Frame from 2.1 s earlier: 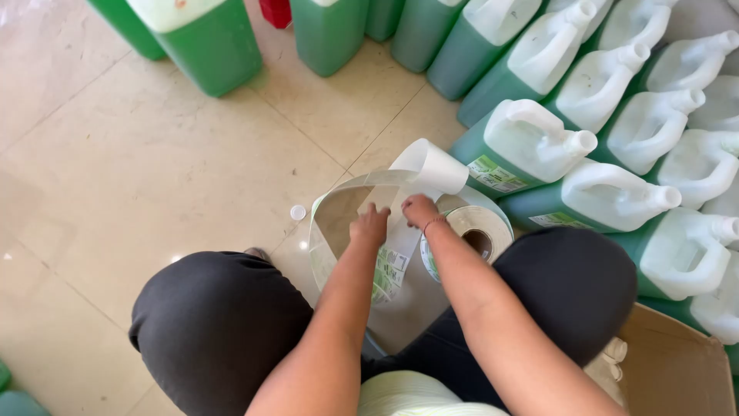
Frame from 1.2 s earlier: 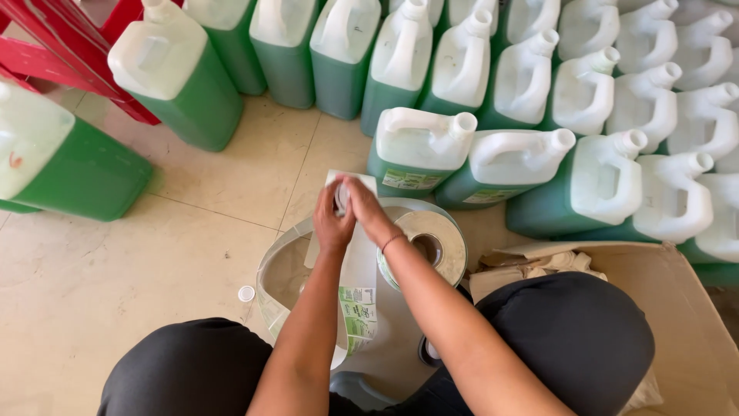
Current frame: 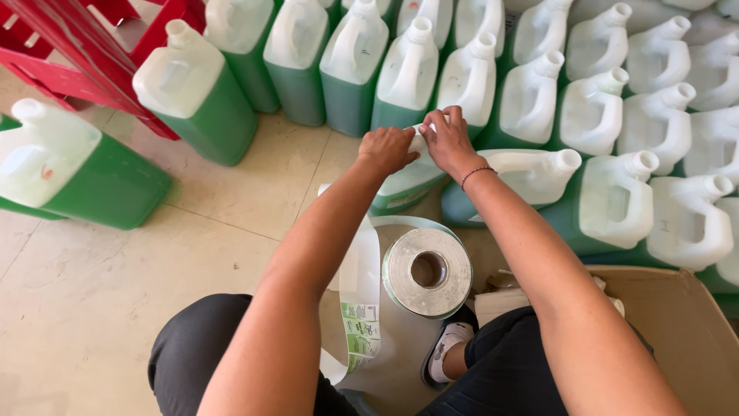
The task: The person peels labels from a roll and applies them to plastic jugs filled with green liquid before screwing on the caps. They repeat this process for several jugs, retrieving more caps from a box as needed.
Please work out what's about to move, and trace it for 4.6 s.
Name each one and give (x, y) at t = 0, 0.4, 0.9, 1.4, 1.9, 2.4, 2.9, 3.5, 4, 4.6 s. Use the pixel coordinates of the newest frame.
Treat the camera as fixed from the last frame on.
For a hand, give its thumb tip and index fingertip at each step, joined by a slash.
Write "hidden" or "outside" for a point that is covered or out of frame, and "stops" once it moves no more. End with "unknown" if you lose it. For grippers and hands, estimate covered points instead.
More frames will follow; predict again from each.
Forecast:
labelled plastic jug of green liquid: (406, 176) (346, 198) (320, 221) (319, 224) (313, 211) (311, 210) (312, 210) (314, 211) (317, 214) (319, 208)
white screw cap: (423, 132) (348, 152) (322, 178) (318, 175) (315, 169) (314, 163) (313, 167) (312, 170) (319, 172) (312, 167)
left hand: (417, 158)/(406, 142) (343, 181)/(330, 166) (312, 210)/(297, 193) (314, 208)/(299, 188) (300, 199)/(295, 179) (303, 196)/(293, 177) (307, 200)/(299, 178) (311, 203)/(300, 181) stops
right hand: (422, 130)/(425, 123) (351, 156)/(346, 144) (322, 195)/(310, 176) (312, 196)/(325, 166) (307, 185)/(320, 162) (303, 174)/(316, 157) (306, 180)/(314, 156) (308, 169)/(325, 156) (312, 181)/(322, 159) (304, 163)/(324, 151)

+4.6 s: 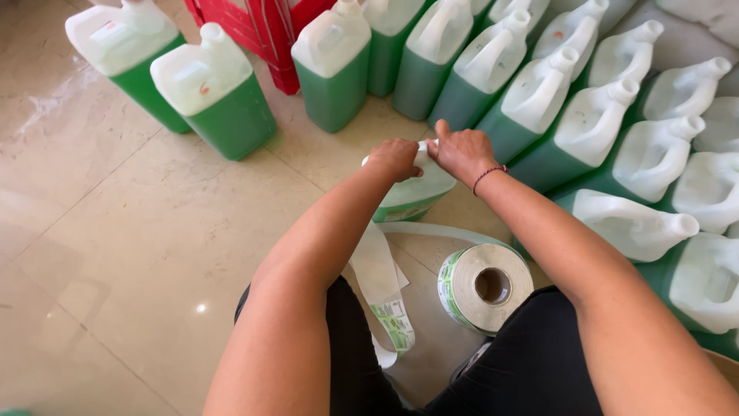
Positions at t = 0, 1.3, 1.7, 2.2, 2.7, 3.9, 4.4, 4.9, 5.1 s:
labelled plastic jug of green liquid: (413, 187) (392, 176) (408, 180) (409, 183) (411, 189) (403, 192) (374, 181) (108, 120) outside
white screw cap: (432, 146) hidden (439, 142) (429, 142) hidden (432, 148) (417, 143) outside outside
left hand: (419, 176)/(411, 154) (446, 148)/(457, 125) (422, 175)/(412, 142) (422, 180)/(412, 158) (424, 182)/(413, 164) (417, 184)/(402, 177) (393, 182)/(388, 174) (163, 113)/(146, 122) outside
right hand: (427, 140)/(448, 133) (461, 147)/(460, 117) (439, 158)/(437, 127) (428, 143)/(444, 133) (431, 136)/(447, 138) (447, 140)/(445, 145) (418, 162)/(391, 166) (171, 124)/(138, 101) outside

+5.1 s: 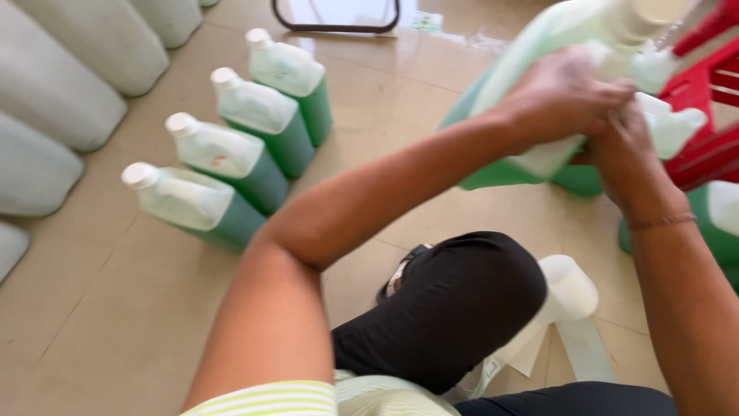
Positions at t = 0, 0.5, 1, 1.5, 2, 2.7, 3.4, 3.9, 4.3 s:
labelled plastic jug of green liquid: (543, 98) (239, 273) (189, 343) (132, 297) (140, 283) (124, 297) hidden hidden hidden
white screw cap: (658, 9) (233, 208) (139, 310) (86, 279) (89, 262) hidden hidden hidden hidden
left hand: (632, 85)/(602, 112) (250, 246)/(251, 261) (173, 326)/(185, 333) (135, 273)/(149, 280) (142, 260)/(152, 264) (129, 239)/(114, 226) (601, 357)/(607, 349) outside (600, 374)/(618, 368)
right hand: (583, 110)/(584, 78) (253, 248)/(253, 204) (202, 346)/(174, 328) (194, 292)/(171, 279) (192, 278)/(184, 269) (142, 261)/(113, 239) outside unknown

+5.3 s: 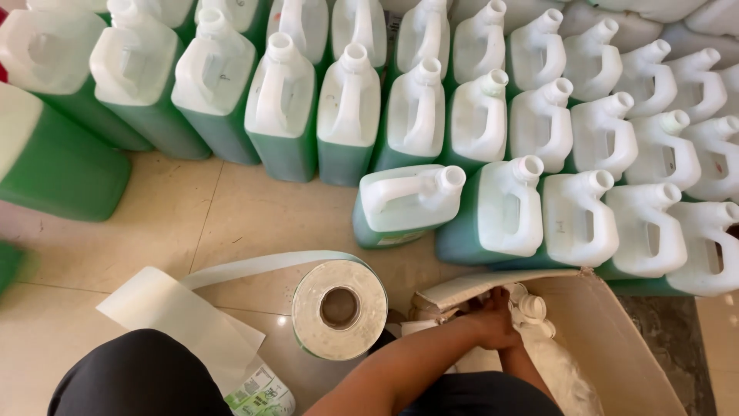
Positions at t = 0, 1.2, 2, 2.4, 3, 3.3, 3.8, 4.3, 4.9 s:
labelled plastic jug of green liquid: (404, 205) (397, 205) (210, 239) (173, 245) (179, 238) (169, 242) (172, 256) (188, 251) (183, 258)
white screw cap: hidden (428, 174) (185, 192) (142, 201) (157, 196) (146, 191) (142, 201) (148, 202) (139, 205)
left hand: (505, 336)/(504, 303) (387, 190)/(394, 169) (171, 241)/(170, 223) (150, 246)/(151, 242) (174, 236)/(163, 230) (166, 242)/(160, 234) (172, 249)/(164, 248) (204, 229)/(201, 233) (145, 211)/(128, 207)
right hand: (478, 295)/(486, 287) (424, 183)/(420, 156) (161, 211)/(198, 178) (144, 205)/(147, 182) (158, 207)/(141, 173) (140, 202)/(144, 173) (131, 209)/(150, 185) (124, 211)/(157, 183) (169, 261)/(165, 218)

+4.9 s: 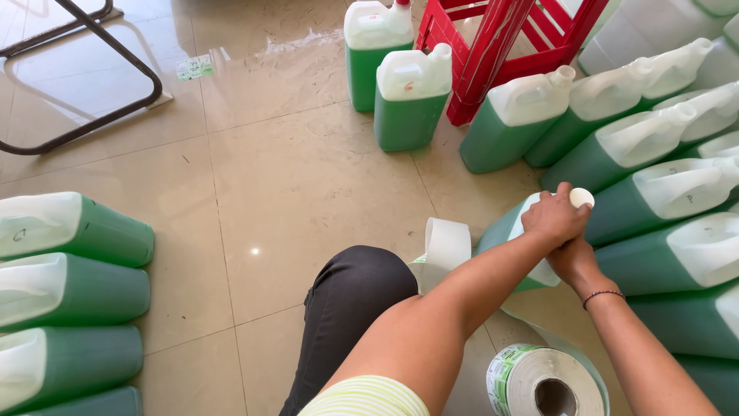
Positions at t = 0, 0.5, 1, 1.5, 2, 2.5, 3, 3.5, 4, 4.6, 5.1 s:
labelled plastic jug of green liquid: (525, 240) (525, 251) (522, 253) (525, 258) (529, 258) (529, 254) (533, 252) (529, 250) (527, 256) (531, 253) (535, 256)
white screw cap: (581, 199) (572, 202) (562, 205) (563, 206) (564, 206) (565, 207) (567, 207) (568, 204) (564, 210) (564, 208) (573, 205)
left hand: (586, 207)/(566, 192) (583, 205)/(578, 203) (566, 209)/(577, 213) (574, 207)/(606, 192) (579, 214)/(606, 199) (575, 216)/(572, 203) (576, 214)/(570, 204) (576, 206)/(595, 208) (574, 214)/(569, 206) (572, 217)/(572, 212) (588, 204)/(578, 202)
right hand: (537, 238)/(561, 215) (551, 266)/(567, 224) (547, 264)/(569, 241) (550, 261)/(560, 244) (549, 263)/(561, 246) (549, 263)/(561, 251) (550, 262)/(563, 247) (550, 262)/(561, 247) (547, 263)/(560, 249) (550, 262)/(561, 248) (556, 263)/(569, 248)

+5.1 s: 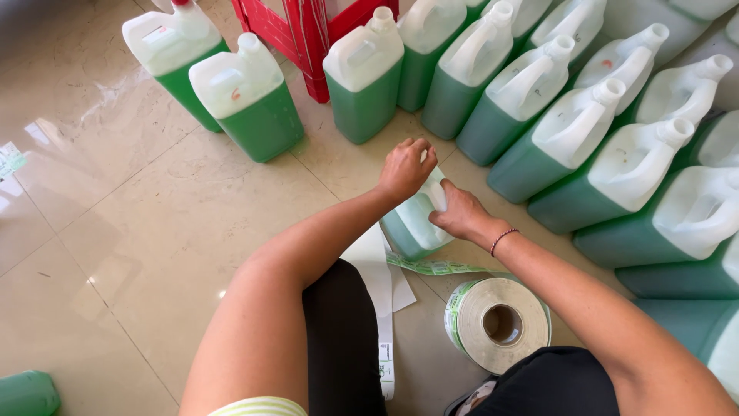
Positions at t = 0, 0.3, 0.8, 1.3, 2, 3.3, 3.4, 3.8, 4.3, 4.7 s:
labelled plastic jug of green liquid: (416, 216) (412, 212) (414, 215) (415, 215) (415, 221) (393, 205) (391, 207) (387, 216) (180, 195) outside
white screw cap: (424, 155) (418, 156) (424, 157) (425, 160) (422, 167) (399, 155) (395, 158) (373, 158) (65, 121) outside
left hand: (434, 149)/(428, 150) (431, 155)/(429, 156) (431, 153)/(432, 149) (431, 157)/(439, 158) (427, 168)/(437, 170) (429, 175)/(429, 188) (425, 173)/(424, 187) (410, 163)/(418, 175) (118, 98)/(180, 102) outside
right hand: (434, 214)/(440, 193) (432, 215)/(438, 195) (431, 217)/(438, 197) (431, 216)/(437, 196) (428, 219)/(433, 197) (421, 210)/(427, 178) (421, 211)/(426, 181) (414, 188)/(405, 174) (184, 168)/(167, 138) outside

